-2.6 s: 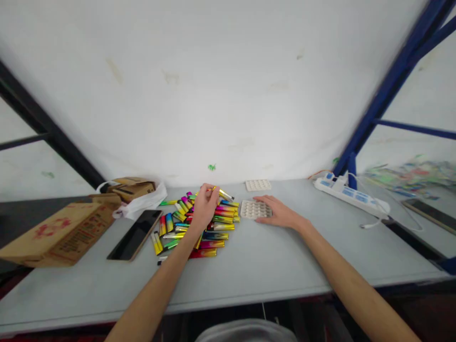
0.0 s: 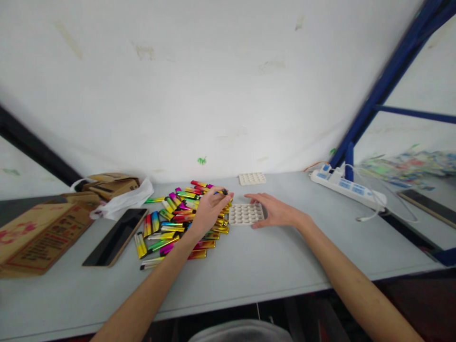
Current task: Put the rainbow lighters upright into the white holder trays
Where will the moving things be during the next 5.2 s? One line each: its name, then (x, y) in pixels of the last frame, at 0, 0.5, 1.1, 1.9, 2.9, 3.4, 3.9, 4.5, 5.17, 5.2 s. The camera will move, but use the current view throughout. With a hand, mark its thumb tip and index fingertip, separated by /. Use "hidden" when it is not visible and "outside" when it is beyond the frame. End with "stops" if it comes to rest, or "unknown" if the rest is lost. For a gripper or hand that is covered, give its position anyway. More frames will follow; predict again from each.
silver and gold lighter: (223, 196) (233, 198) (234, 201) (227, 197) stops
magenta and gold lighter: hidden hidden hidden (220, 197) (211, 195) (209, 191) (209, 199) (214, 201) (230, 202) (230, 202)
left hand: (231, 196)/(226, 193) (231, 199)/(234, 191) (232, 201)/(237, 196) (217, 210)/(220, 207) (215, 200)/(215, 197) (214, 186)/(213, 190) (210, 185)/(214, 202) (216, 189)/(218, 199) (233, 206)/(232, 199) (233, 206)/(232, 199)

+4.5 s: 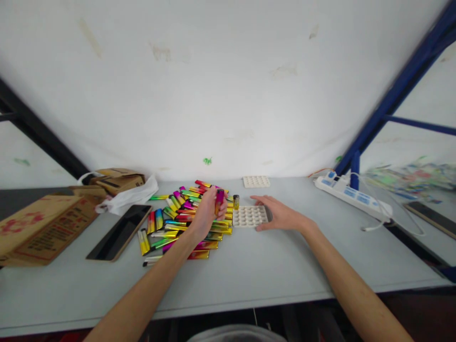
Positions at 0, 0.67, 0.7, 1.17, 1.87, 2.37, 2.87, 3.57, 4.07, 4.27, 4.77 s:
magenta and gold lighter: (219, 201) (239, 204) (239, 204) (237, 201) stops
magenta and gold lighter: (175, 201) (175, 201) (175, 201) (175, 201) (176, 195) (180, 185) (216, 196) (212, 201) (227, 206) (238, 205) (236, 206)
left hand: (222, 190)/(223, 200) (237, 207)/(236, 201) (237, 207)/(236, 201) (236, 206)/(235, 191) (180, 194)/(177, 195) (183, 183)/(174, 173) (220, 185)/(222, 187) (225, 194)/(218, 209) (233, 198)/(231, 204) (239, 204)/(240, 203) (234, 206)/(239, 204)

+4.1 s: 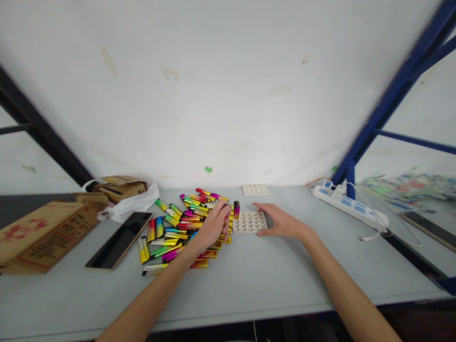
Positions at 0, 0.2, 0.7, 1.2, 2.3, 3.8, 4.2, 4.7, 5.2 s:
magenta and gold lighter: (227, 215) (238, 214) stops
green and gold lighter: hidden hidden hidden hidden (212, 198) (230, 213) (235, 220) stops
left hand: (233, 207)/(231, 213) (239, 213)/(240, 212) (234, 214)/(239, 213) (224, 204)/(225, 200) (217, 186)/(218, 190) (235, 213)/(235, 210) (237, 218)/(239, 215) (238, 221)/(241, 215) (173, 236)/(173, 233)

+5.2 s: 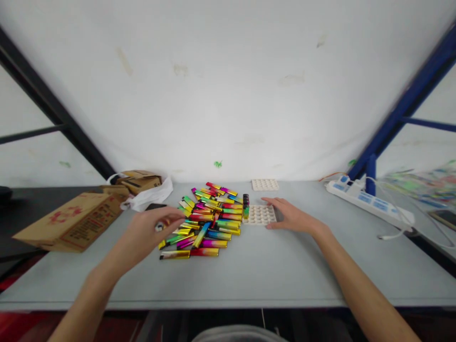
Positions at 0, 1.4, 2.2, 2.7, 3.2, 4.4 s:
silver and gold lighter: hidden (221, 199) (235, 208) (244, 214) stops
left hand: (186, 225)/(186, 222) (230, 199)/(217, 210) unknown

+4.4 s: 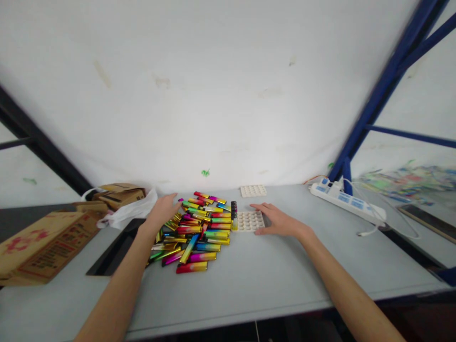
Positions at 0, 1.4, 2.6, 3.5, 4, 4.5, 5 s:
green and gold lighter: hidden (217, 211) (215, 208) (240, 206) stops
left hand: (181, 201)/(178, 196) (221, 200)/(218, 218) (220, 197)/(221, 203) (244, 206)/(244, 206) (211, 192)/(215, 190) unknown

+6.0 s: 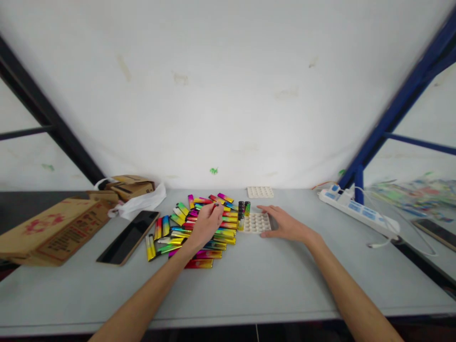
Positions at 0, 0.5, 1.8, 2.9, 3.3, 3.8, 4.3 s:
red and gold lighter: (214, 210) (221, 208) (248, 212) stops
red and gold lighter: hidden hidden (218, 199) (216, 196) (213, 177) (217, 209) (215, 210)
left hand: (226, 205)/(217, 216) (229, 201)/(226, 209) (255, 210)/(255, 206) (212, 197)/(213, 197) (206, 176)/(207, 175) (222, 196)/(226, 204) (221, 200)/(217, 214)

